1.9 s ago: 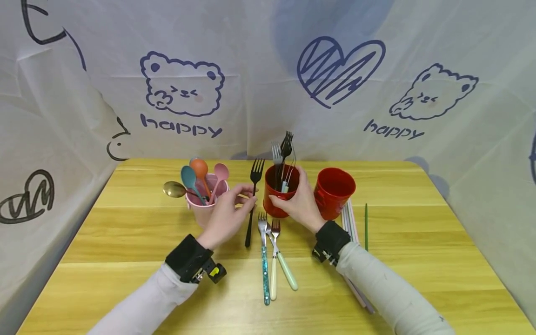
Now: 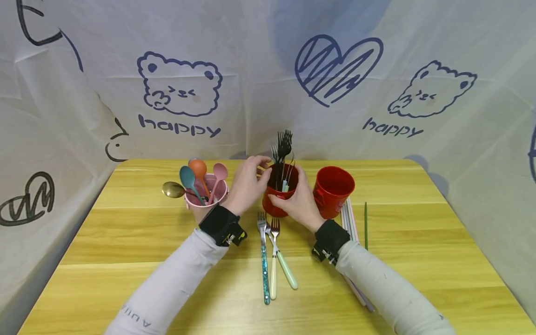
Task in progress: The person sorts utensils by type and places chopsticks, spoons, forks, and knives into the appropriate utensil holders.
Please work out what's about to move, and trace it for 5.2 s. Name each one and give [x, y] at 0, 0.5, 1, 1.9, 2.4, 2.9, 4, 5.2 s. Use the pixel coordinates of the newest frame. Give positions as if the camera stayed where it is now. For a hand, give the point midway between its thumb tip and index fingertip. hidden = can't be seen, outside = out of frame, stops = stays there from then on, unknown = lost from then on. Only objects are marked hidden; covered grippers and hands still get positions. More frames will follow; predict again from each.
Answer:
teal-handled fork: [265, 258] [265, 258] [265, 258] [265, 258] [265, 258] [265, 258] [252, 248] [252, 214]
left hand: [269, 166] [267, 186] [260, 215] [264, 243] [268, 248] [268, 248] [256, 238] [254, 206]

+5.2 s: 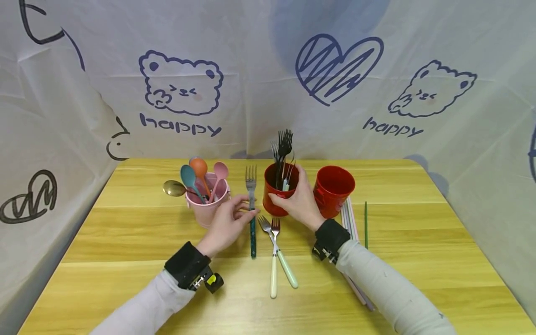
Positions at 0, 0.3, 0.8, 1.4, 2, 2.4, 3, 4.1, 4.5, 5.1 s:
teal-handled fork: [252, 213] [255, 193] [261, 156] [273, 149] [282, 164] stops
left hand: [255, 205] [259, 190] [264, 158] [274, 147] [272, 163] [265, 175] [256, 199] [274, 246] [276, 248] [272, 247]

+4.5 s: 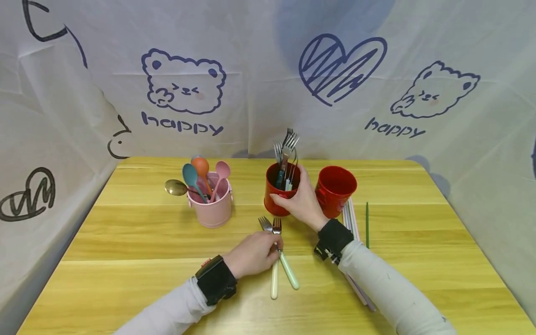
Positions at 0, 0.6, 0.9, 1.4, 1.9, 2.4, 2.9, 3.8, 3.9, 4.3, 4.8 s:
cream-handled fork: [276, 259] [269, 256] [264, 254] [256, 254] [254, 254] [251, 247] [248, 231] [257, 172] [259, 164] [267, 144] [273, 148]
left hand: [278, 248] [274, 247] [267, 243] [261, 242] [260, 245] [257, 238] [253, 223] [261, 171] [262, 164] [269, 146] [275, 149]

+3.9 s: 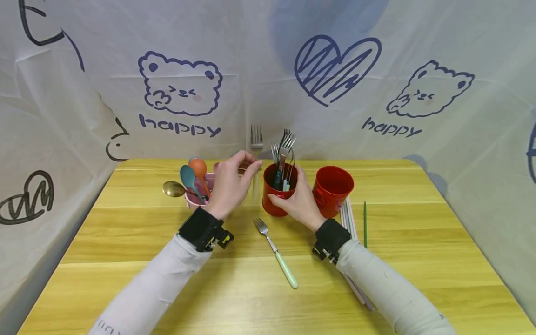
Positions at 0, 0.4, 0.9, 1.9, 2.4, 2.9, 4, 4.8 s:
cream-handled fork: [256, 165] [264, 144] [270, 148] [272, 169] stops
left hand: [259, 164] [265, 147] [272, 150] [259, 181] [253, 201] [246, 215] [243, 228] [241, 228]
right hand: [278, 179] [278, 179] [278, 179] [278, 178] [284, 182] [272, 208] [269, 246] [270, 242]

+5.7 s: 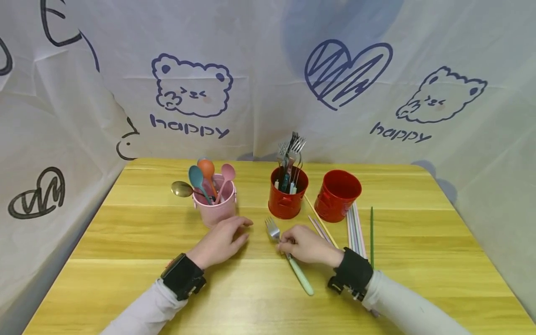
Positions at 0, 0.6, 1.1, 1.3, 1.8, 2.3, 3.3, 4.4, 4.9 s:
mint-green-handled fork: [290, 257] [296, 226] [307, 179] [311, 163] [304, 158] [268, 170] stops
red bucket with forks: [287, 194] [287, 194] [287, 194] [287, 194] [287, 194] [288, 193] [273, 190] stops
left hand: [250, 225] [268, 198] [285, 182] [285, 180] [287, 181] [287, 182] [272, 178] [303, 177] [329, 181]
right hand: [278, 246] [286, 219] [300, 174] [305, 159] [298, 155] [297, 180] [317, 215] [350, 222] [368, 233]

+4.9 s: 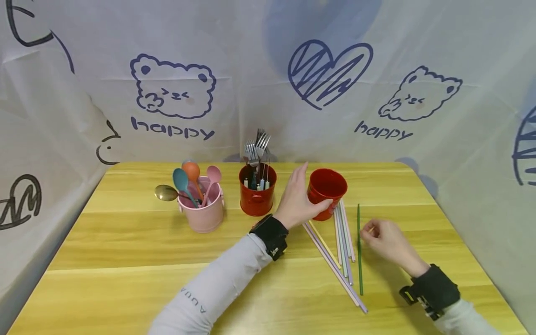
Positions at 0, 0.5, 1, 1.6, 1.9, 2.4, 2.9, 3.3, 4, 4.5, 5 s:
red bucket: [325, 194] [326, 194] [322, 194] [312, 200] stops
green chopstick: [359, 248] [359, 248] [359, 249] [361, 249] [361, 242] [358, 211] [349, 163] [346, 142] [306, 174] stops
right hand: [355, 230] [354, 246] [353, 248] [353, 248] [353, 241] [351, 212] [342, 171] [333, 157] [333, 183] [348, 208] [346, 221]

